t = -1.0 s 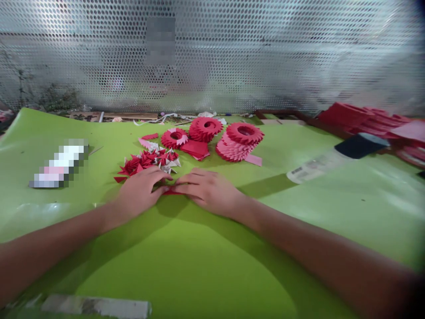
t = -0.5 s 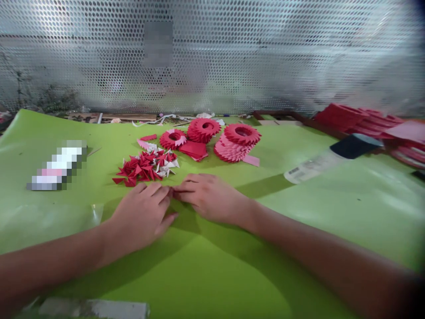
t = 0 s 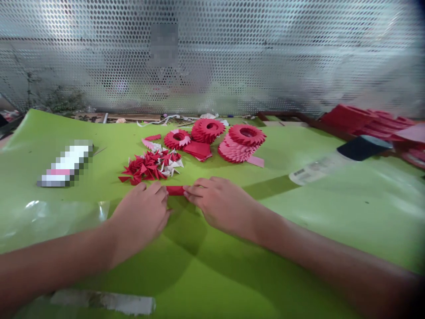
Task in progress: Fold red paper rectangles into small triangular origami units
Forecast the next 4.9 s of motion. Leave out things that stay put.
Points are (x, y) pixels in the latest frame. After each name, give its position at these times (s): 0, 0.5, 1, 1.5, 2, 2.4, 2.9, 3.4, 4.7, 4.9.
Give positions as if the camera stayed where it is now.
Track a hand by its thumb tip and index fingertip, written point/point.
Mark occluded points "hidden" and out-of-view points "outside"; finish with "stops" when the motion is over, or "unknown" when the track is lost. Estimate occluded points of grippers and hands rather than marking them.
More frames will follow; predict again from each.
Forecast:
red paper rectangle: (175, 191) (181, 190) (181, 184) (180, 185) (178, 186) (179, 180) (180, 183) (182, 191) (187, 205) (190, 202)
left hand: (166, 209)/(162, 207) (174, 204)/(173, 193) (172, 187)/(178, 186) (177, 184)/(179, 186) (174, 184)/(174, 188) (168, 178)/(170, 180) (170, 173)/(173, 169) (175, 185)/(176, 188) (178, 189)/(175, 196) (179, 187)/(174, 193)
right hand: (197, 202)/(187, 198) (195, 199)/(191, 198) (184, 186)/(181, 185) (185, 187)/(180, 188) (185, 188)/(181, 191) (189, 183)/(186, 187) (191, 184)/(187, 189) (187, 189)/(181, 190) (191, 202)/(174, 203) (192, 199)/(178, 199)

